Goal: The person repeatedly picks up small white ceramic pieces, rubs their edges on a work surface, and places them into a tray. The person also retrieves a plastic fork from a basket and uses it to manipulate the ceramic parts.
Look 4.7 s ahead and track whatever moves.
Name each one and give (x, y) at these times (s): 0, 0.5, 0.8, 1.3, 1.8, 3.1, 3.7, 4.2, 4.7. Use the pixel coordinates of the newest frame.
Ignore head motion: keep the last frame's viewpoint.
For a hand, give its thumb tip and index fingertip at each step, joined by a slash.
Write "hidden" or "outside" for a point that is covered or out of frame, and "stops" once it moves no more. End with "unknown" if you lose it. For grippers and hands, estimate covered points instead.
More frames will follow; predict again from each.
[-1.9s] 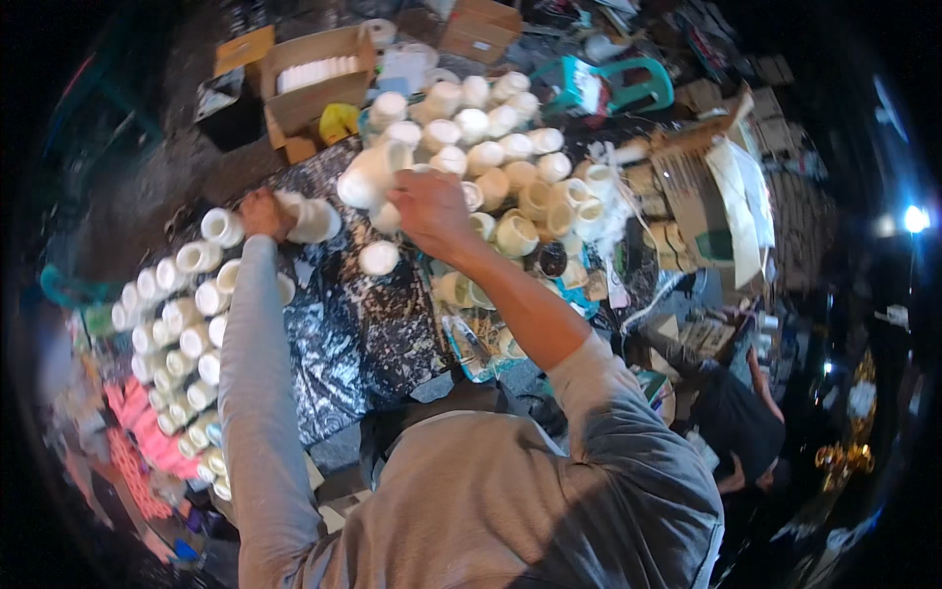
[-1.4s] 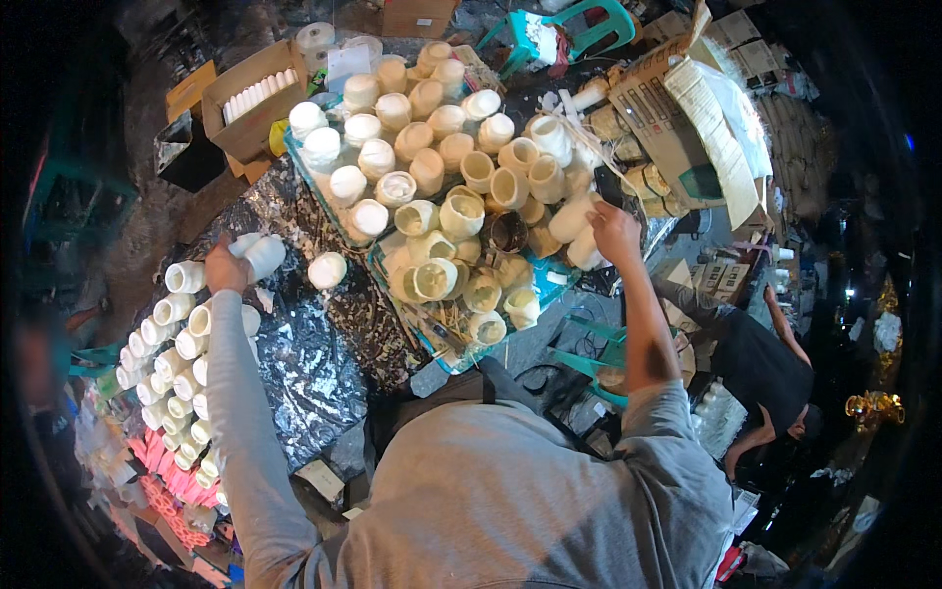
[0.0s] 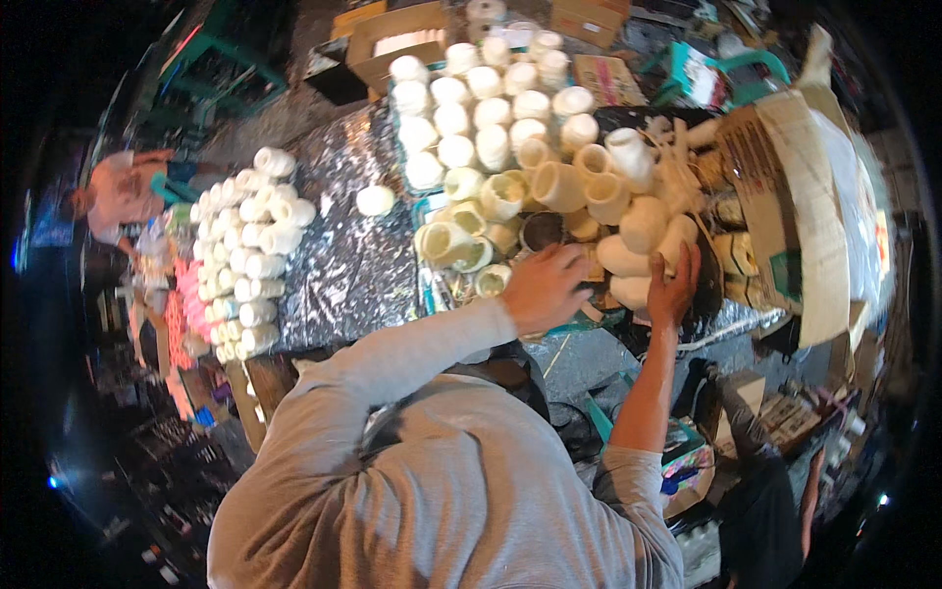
cream flexible rubber mold: (375, 200) (390, 200) (386, 210) (379, 283) (351, 296) (313, 357) (306, 355) stops
left hand: (582, 296)/(587, 262) (385, 219)/(386, 181) (388, 229)/(379, 190) (385, 305)/(377, 265) (356, 311)/(345, 279) (326, 370)/(306, 347) (320, 368)/(301, 345) stops
right hand: (657, 256)/(683, 241) (643, 273)/(673, 260) (553, 305)/(572, 289) (435, 330)/(447, 315) (389, 307)/(396, 288) (338, 211)/(333, 191) (343, 215)/(341, 201) (339, 183)/(346, 151) (353, 157)/(365, 131)

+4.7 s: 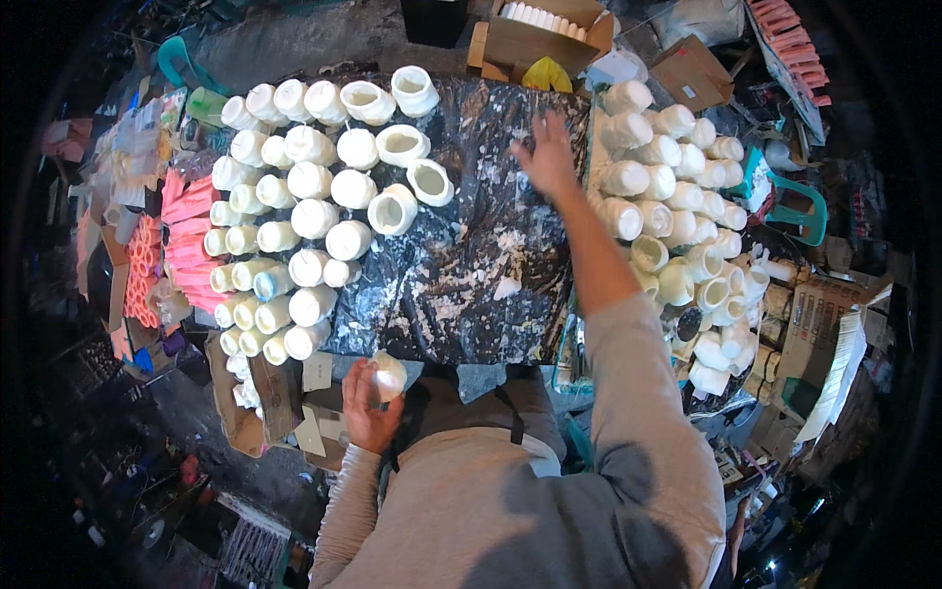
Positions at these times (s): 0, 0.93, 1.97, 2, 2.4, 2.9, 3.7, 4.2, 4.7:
cream flexible rubber mold: (387, 377) (465, 268) (506, 179) stops
left hand: (396, 394)/(374, 365) (465, 289)/(456, 243) (423, 370)/(441, 376) (422, 373)/(445, 381) (417, 346)/(446, 347) (419, 340)/(442, 337) (401, 350)/(425, 351) (398, 360)/(408, 357) (382, 330)/(359, 314)
right hand: (512, 141)/(533, 117) (446, 279)/(447, 251) (454, 312)/(484, 264) (445, 318)/(476, 268) (414, 274)/(431, 224) (382, 310)/(377, 264) (392, 263)/(398, 245) (388, 250)/(391, 234) (399, 301)/(402, 290)

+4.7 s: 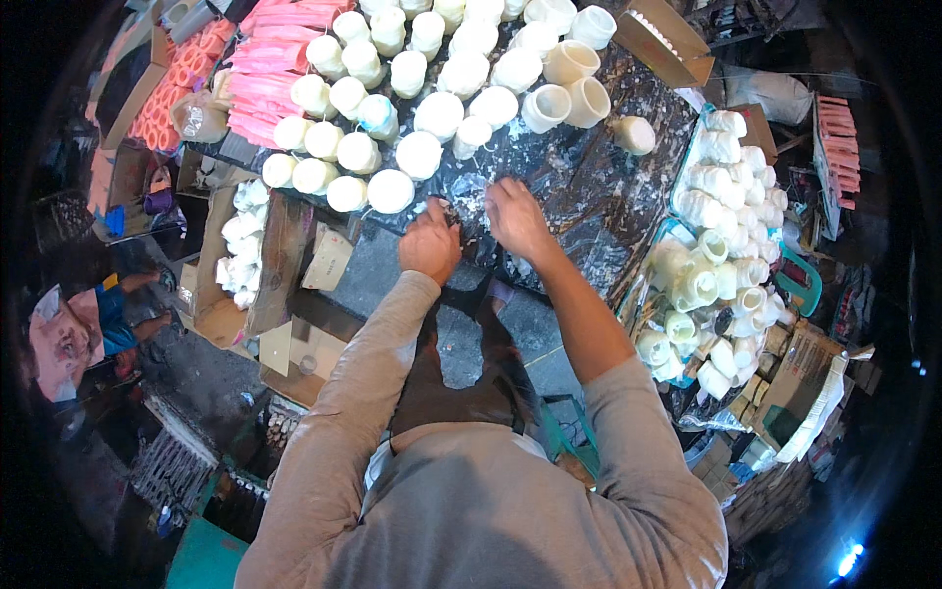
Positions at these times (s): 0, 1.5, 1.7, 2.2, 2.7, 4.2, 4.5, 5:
left hand: (453, 229)/(432, 204) (456, 250)/(477, 252) (467, 257)/(485, 264) (470, 259)/(491, 266) (443, 256)/(458, 257) (454, 266)/(477, 277) (468, 268)/(488, 272) (443, 260)/(459, 263)
right hand: (488, 203)/(494, 193) (488, 317)/(487, 279) (560, 273)/(598, 252) (474, 295)/(500, 250) (429, 217)/(441, 186) (611, 167)/(639, 160) (476, 314)/(489, 263) (469, 283)/(474, 228)

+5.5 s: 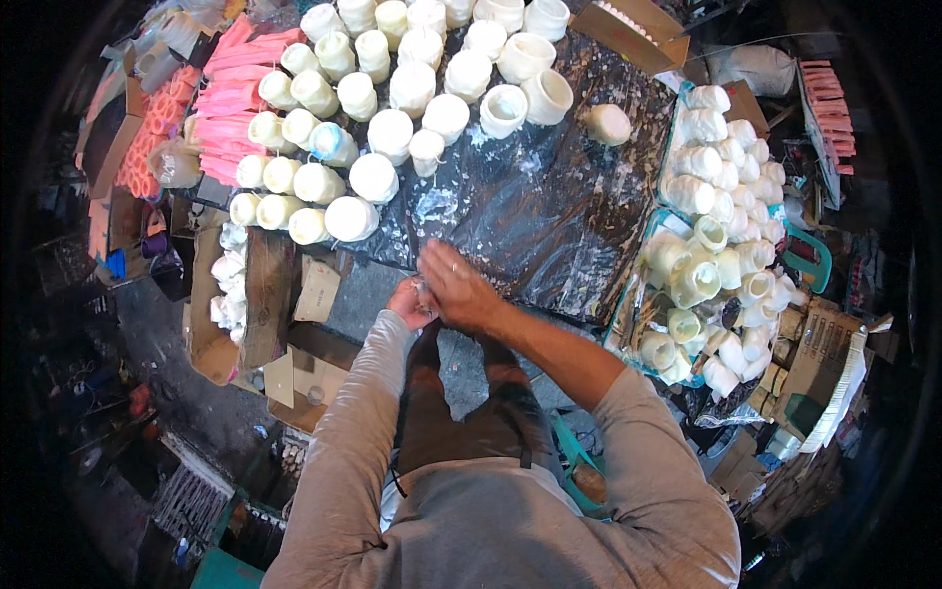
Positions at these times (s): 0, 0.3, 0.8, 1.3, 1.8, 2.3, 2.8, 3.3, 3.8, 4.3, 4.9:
left hand: (425, 277)/(441, 275) (422, 274)/(446, 280) (433, 275)/(446, 280) (435, 275)/(451, 286) (451, 299)/(474, 306) (539, 367)/(545, 346) (355, 364)/(356, 371) (354, 431)/(357, 430) (340, 428)/(341, 426) (443, 332)/(441, 306) (461, 330)/(448, 302)
right hand: (425, 293)/(422, 263) (464, 171)/(471, 143) (442, 265)/(447, 226) (457, 278)/(470, 239) (505, 316)/(480, 307) (554, 359)/(553, 346) (577, 409)/(572, 398) (544, 356)/(527, 347) (467, 281)/(467, 290) (506, 341)/(520, 343) (591, 139)/(609, 107)

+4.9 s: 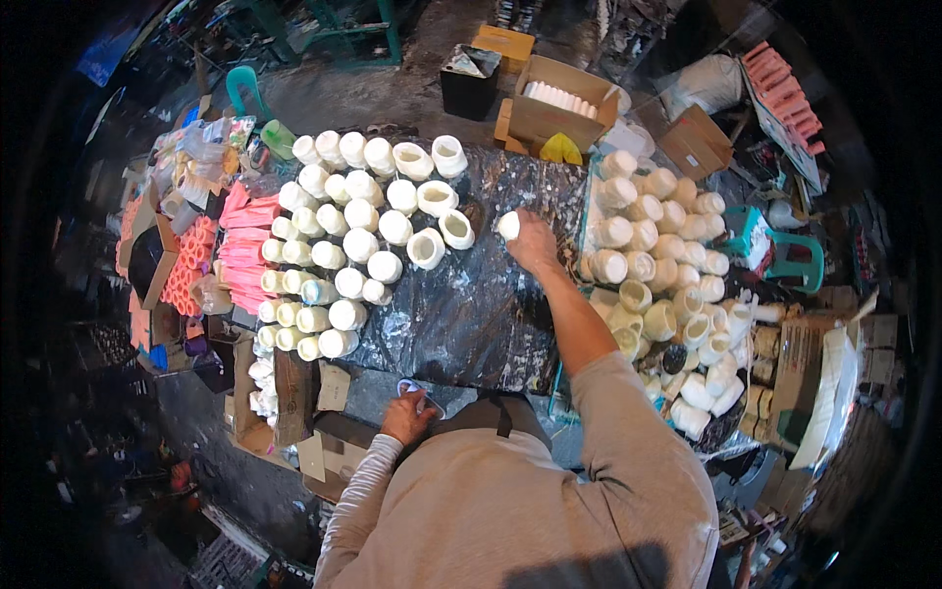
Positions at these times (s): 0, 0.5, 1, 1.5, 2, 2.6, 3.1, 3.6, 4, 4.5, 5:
cream flexible rubber mold: (509, 225) (476, 326) (482, 332) (453, 368) (445, 355) (471, 333) (510, 349) (526, 371) (505, 323) (489, 332) (410, 395)
white molded figurine: hidden hidden hidden hidden hidden (466, 362) (496, 375) (517, 389) (555, 397) (545, 361) (442, 368)
left hand: (432, 411)/(422, 390) (475, 323)/(467, 307) (467, 336)/(472, 321) (436, 351)/(454, 355) (411, 326)/(423, 327) (457, 314)/(470, 320) (515, 340)/(497, 339) (526, 382)/(522, 371) (503, 302)/(500, 304) (473, 333)/(470, 321) (419, 408)/(416, 386)
right hand: (509, 245)/(522, 211) (479, 339)/(488, 314) (495, 330)/(493, 314) (480, 357)/(471, 353) (482, 336)/(472, 345) (488, 314)/(470, 318) (505, 369)/(491, 356) (509, 405)/(498, 386) (560, 402)/(553, 375) (542, 383)/(546, 341) (451, 391)/(436, 353)

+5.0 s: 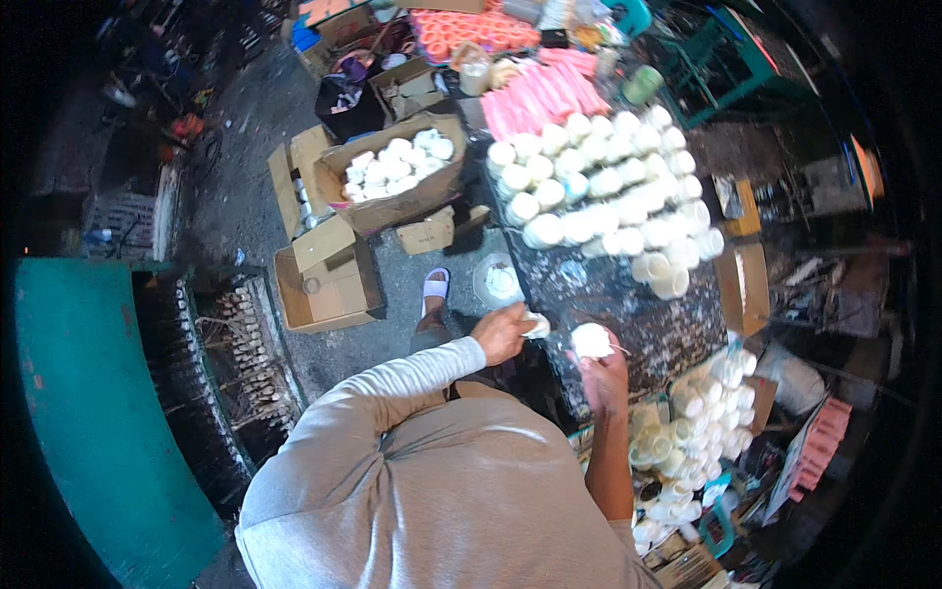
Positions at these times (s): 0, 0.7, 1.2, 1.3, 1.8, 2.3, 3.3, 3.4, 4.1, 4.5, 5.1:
cream flexible rubber mold: (536, 325) (369, 294) (389, 259) (408, 256) (535, 312) (607, 428) hidden hidden hidden hidden hidden
white molded figurine: (592, 342) (391, 200) hidden hidden hidden hidden hidden hidden hidden hidden hidden
bunch of three white hollow cups: (667, 271) (667, 271) (667, 271) (667, 271) (667, 271) (667, 271) (667, 271) (667, 271) (663, 262) (671, 301) (642, 397)
pair of wide white hollow cups: (702, 231) (702, 231) (702, 231) (702, 231) (702, 231) (702, 231) (702, 231) (702, 231) (702, 231) (702, 231) (711, 248)
left hand: (517, 338)/(538, 324) (364, 303)/(363, 294) (381, 260)/(389, 254) (401, 251)/(411, 246) (527, 302)/(542, 294) (601, 422)/(610, 414) (551, 343)/(561, 329) (546, 342)/(556, 325) (548, 331)/(549, 316) (662, 271)/(674, 261) (704, 247)/(705, 228)
right hand: (581, 361)/(596, 328) (397, 211)/(393, 187) (402, 209)/(407, 202) (413, 232)/(410, 236) (543, 317)/(552, 321) (600, 439)/(611, 435) (595, 359)/(599, 361) (606, 349)/(613, 349) (657, 263)/(674, 256) (667, 309)/(669, 302) (626, 414)/(638, 405)

